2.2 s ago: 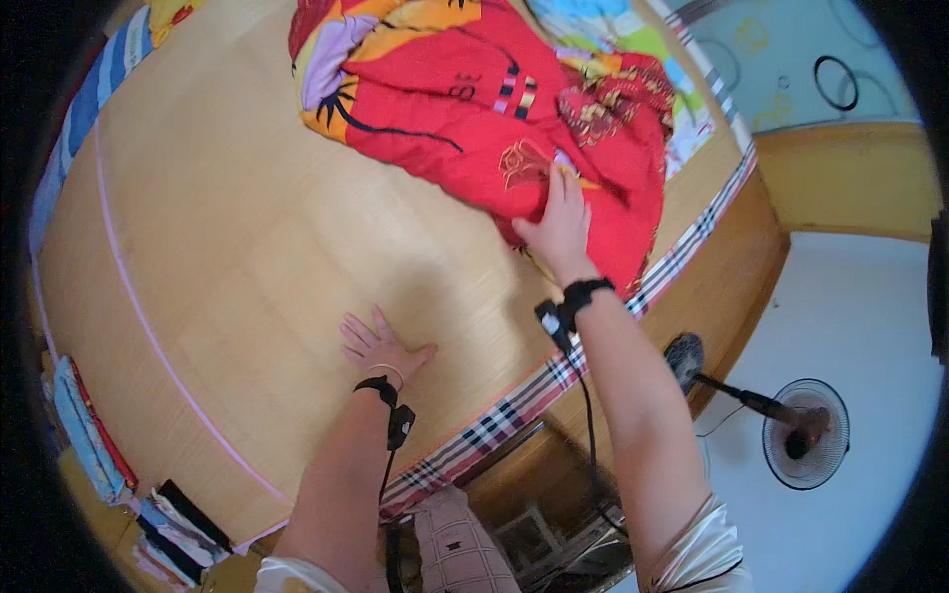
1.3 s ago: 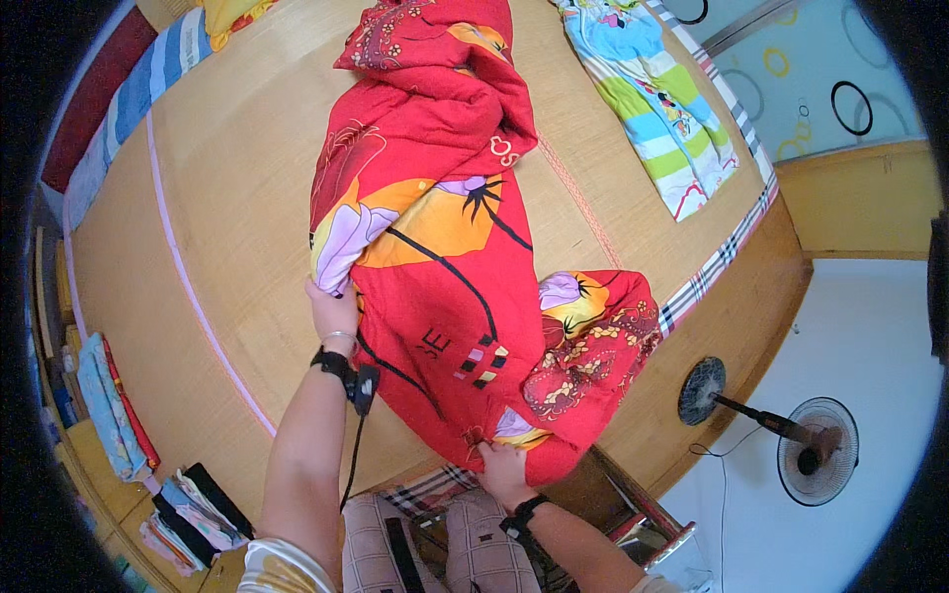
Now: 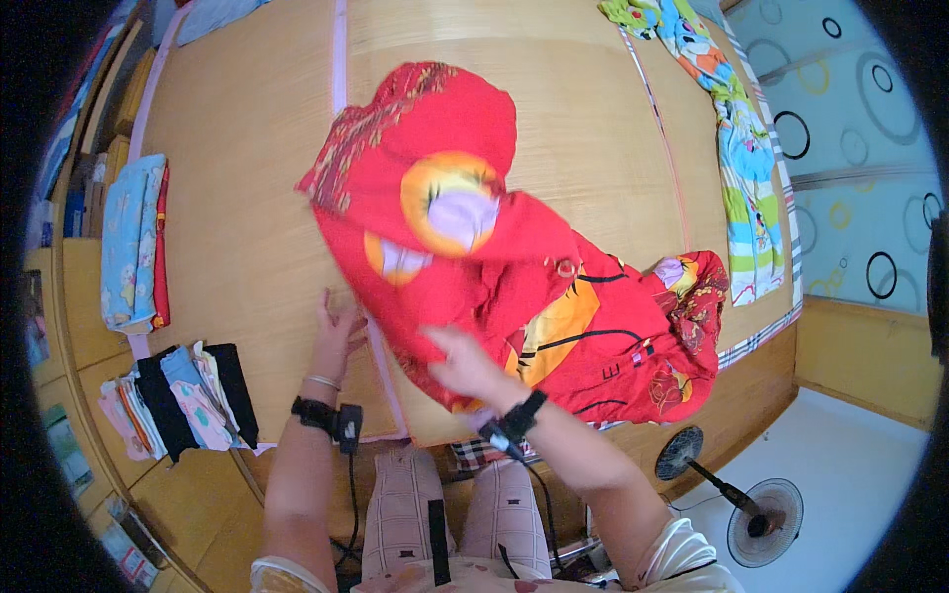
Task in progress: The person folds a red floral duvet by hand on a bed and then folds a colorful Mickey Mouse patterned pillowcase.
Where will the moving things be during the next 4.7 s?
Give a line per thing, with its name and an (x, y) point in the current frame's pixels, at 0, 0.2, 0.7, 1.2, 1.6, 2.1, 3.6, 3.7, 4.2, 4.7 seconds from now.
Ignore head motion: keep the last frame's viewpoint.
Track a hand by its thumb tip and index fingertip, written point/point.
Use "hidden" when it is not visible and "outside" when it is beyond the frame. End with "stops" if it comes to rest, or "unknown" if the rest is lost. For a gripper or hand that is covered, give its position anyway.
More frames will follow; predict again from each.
red floral duvet: (489, 274) (450, 322) (379, 361) (340, 371) (350, 250) (466, 280) (625, 312) (644, 281) (536, 269) (457, 284)
left hand: (350, 306)/(339, 295) (334, 328)/(326, 313) (252, 433)/(243, 431) (154, 322)/(164, 308) (248, 239)/(252, 226) (460, 346)/(453, 331) (647, 180)/(656, 182) (685, 141)/(683, 145) (474, 375)/(472, 376) (319, 438)/(336, 434)
right hand: (435, 363)/(421, 330) (419, 460)/(398, 434) (418, 346)/(436, 312) (453, 296)/(457, 271) (381, 226)/(387, 177) (563, 379)/(589, 348) (783, 304)/(776, 289) (809, 282)/(796, 265) (539, 403)/(538, 390) (509, 431)/(501, 433)

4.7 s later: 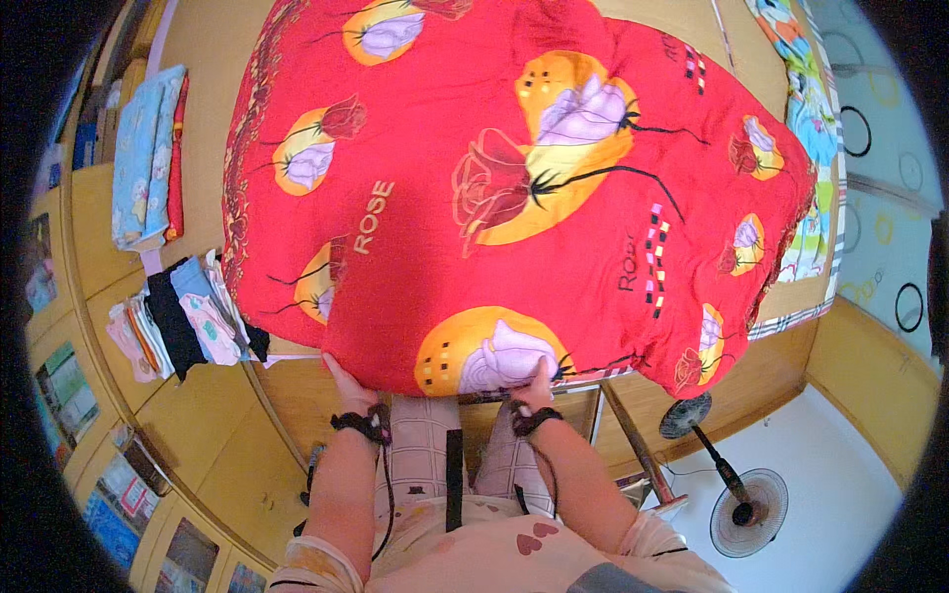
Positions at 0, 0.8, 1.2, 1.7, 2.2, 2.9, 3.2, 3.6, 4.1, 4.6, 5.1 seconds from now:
red floral duvet: (504, 193) (486, 144) (503, 154) (523, 163) (593, 194) (566, 251) (568, 164) (526, 31) (484, 76) (462, 97) (468, 166)
left hand: (335, 346)/(354, 342) (347, 224)/(368, 238) (407, 231)/(437, 228) (306, 292)/(332, 269) (174, 297)/(189, 249) (124, 439)/(117, 400) (79, 259)/(90, 220) unknown
right hand: (536, 357)/(526, 357) (552, 255)/(529, 258) (550, 254)/(513, 241) (689, 330)/(667, 294) (821, 413)/(823, 382) (766, 397)/(753, 359) (813, 327)/(800, 290) (896, 133)/(878, 99) (653, 182)/(657, 181) (484, 171)/(486, 146) (543, 286)/(554, 263)

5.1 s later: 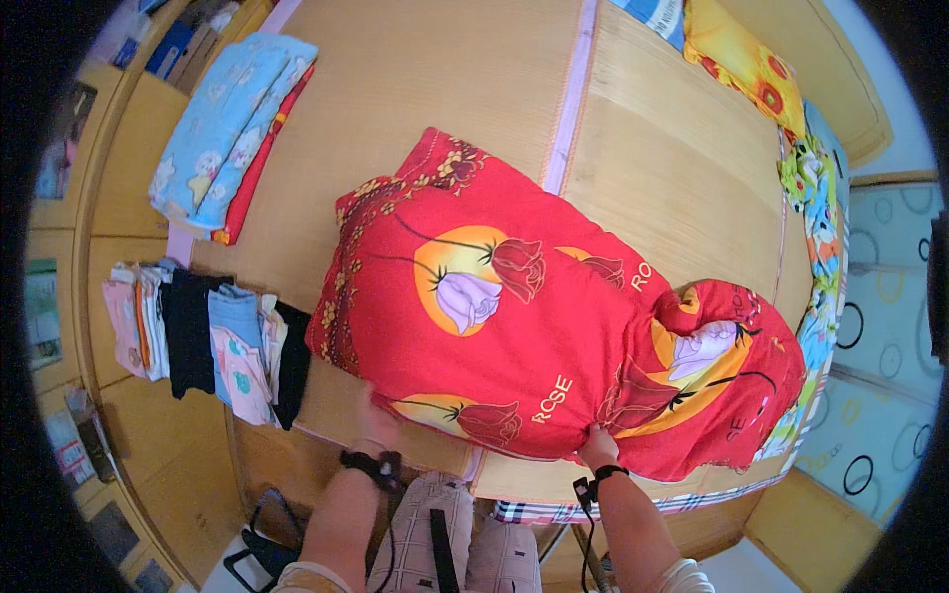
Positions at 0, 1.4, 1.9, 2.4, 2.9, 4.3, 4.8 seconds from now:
red floral duvet: (556, 326) (543, 266) (520, 260) (512, 273) (515, 290) (513, 275) (580, 314)
left hand: (376, 382)/(398, 377) (358, 284)/(354, 289) (321, 256)/(322, 244) (334, 260)/(347, 263) (327, 325)/(325, 315) (296, 258)/(267, 262) (556, 425)/(575, 398)
right hand: (578, 445)/(591, 427) (570, 280)/(591, 243) (492, 339)/(495, 303) (520, 384)/(514, 366) (508, 419)/(505, 397) (520, 328)/(536, 305) (662, 419)/(652, 415)

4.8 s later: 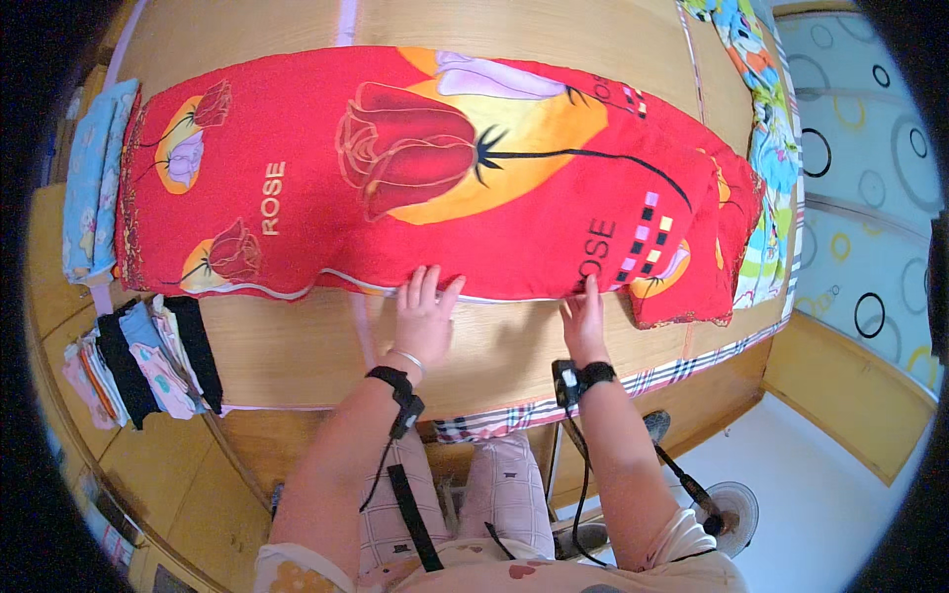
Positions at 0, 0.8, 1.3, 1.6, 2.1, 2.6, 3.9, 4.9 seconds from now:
red floral duvet: (430, 178) (564, 194) (637, 221) (614, 245) (652, 260) (602, 255) (622, 255) (671, 255)
left hand: (445, 313)/(452, 274) (557, 304)/(568, 264) (525, 296)/(527, 279) (530, 344)/(524, 312) (591, 306)/(591, 285) (568, 280)/(552, 276) (599, 189)/(609, 156) (636, 189)/(654, 166)
right hand: (588, 276)/(581, 275) (638, 294)/(612, 296) (772, 291)/(785, 294) (746, 298)/(735, 302) (766, 312)/(771, 312) (673, 320)/(666, 313) (710, 262)/(717, 237) (761, 279)/(774, 273)

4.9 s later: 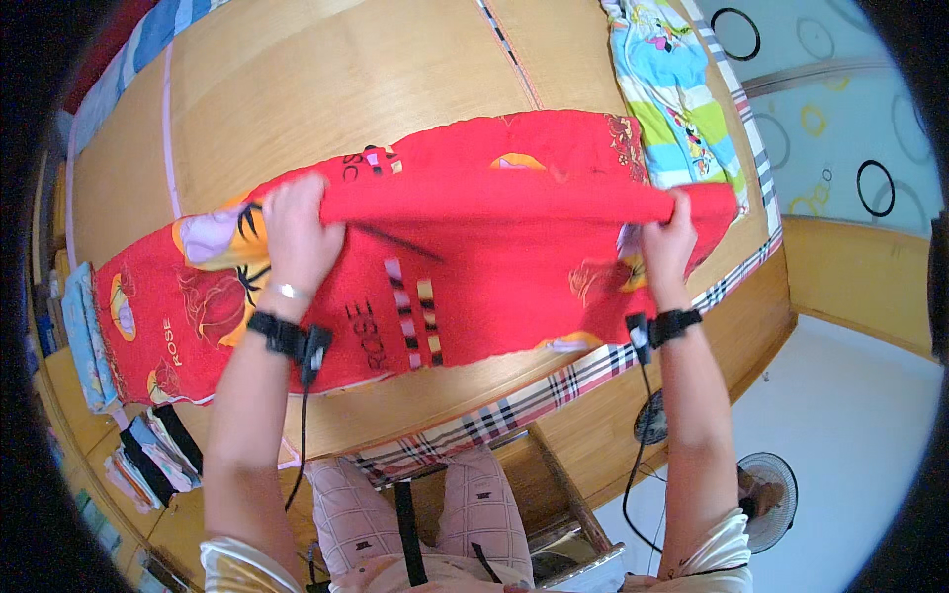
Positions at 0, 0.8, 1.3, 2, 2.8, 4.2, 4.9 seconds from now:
red floral duvet: (415, 259) (333, 265) (371, 257) (465, 233) (430, 268) (226, 311) (210, 308)
left hand: (328, 217)/(325, 186) (313, 344)/(307, 324) (412, 366)/(413, 333) (414, 335)/(418, 316) (504, 385)/(506, 348) (205, 388)/(209, 384) (212, 380)/(213, 373)
right hand: (648, 209)/(667, 192) (503, 274)/(489, 255) (554, 297)/(561, 293) (611, 282)/(622, 277) (646, 326)/(658, 321) (272, 400)/(264, 378) (202, 251)/(201, 228)

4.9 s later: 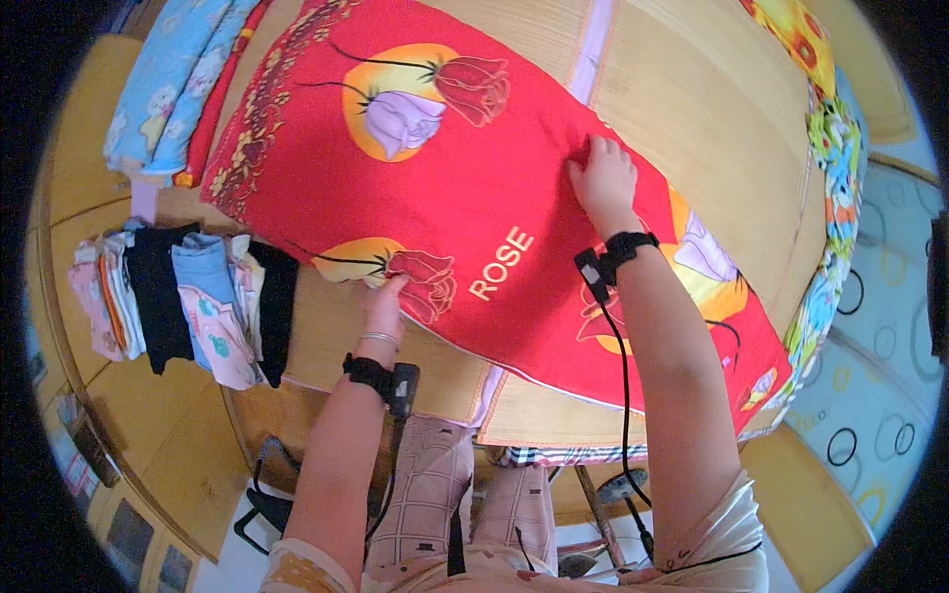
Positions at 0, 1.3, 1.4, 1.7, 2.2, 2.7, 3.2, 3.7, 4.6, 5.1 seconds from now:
red floral duvet: (512, 215) (609, 219) (617, 239) (632, 286) (637, 293) (637, 295) (562, 270) (569, 271) (655, 332) (689, 357)
left hand: (405, 275)/(398, 262) (549, 363)/(566, 338) (541, 382)/(561, 360) (517, 397)/(534, 373) (529, 334)/(547, 290) (483, 225)/(456, 209) (315, 195)/(294, 187) (516, 382)/(532, 340) (609, 437)/(627, 415) (624, 425)/(636, 406)
right hand: (575, 164)/(593, 142) (703, 337)/(671, 317) (709, 345)/(670, 329) (604, 348)/(609, 332) (592, 360)/(604, 348) (579, 344)/(596, 331) (484, 322)/(500, 296) (506, 353)/(531, 334) (680, 430)/(673, 431) (715, 429)/(708, 417)

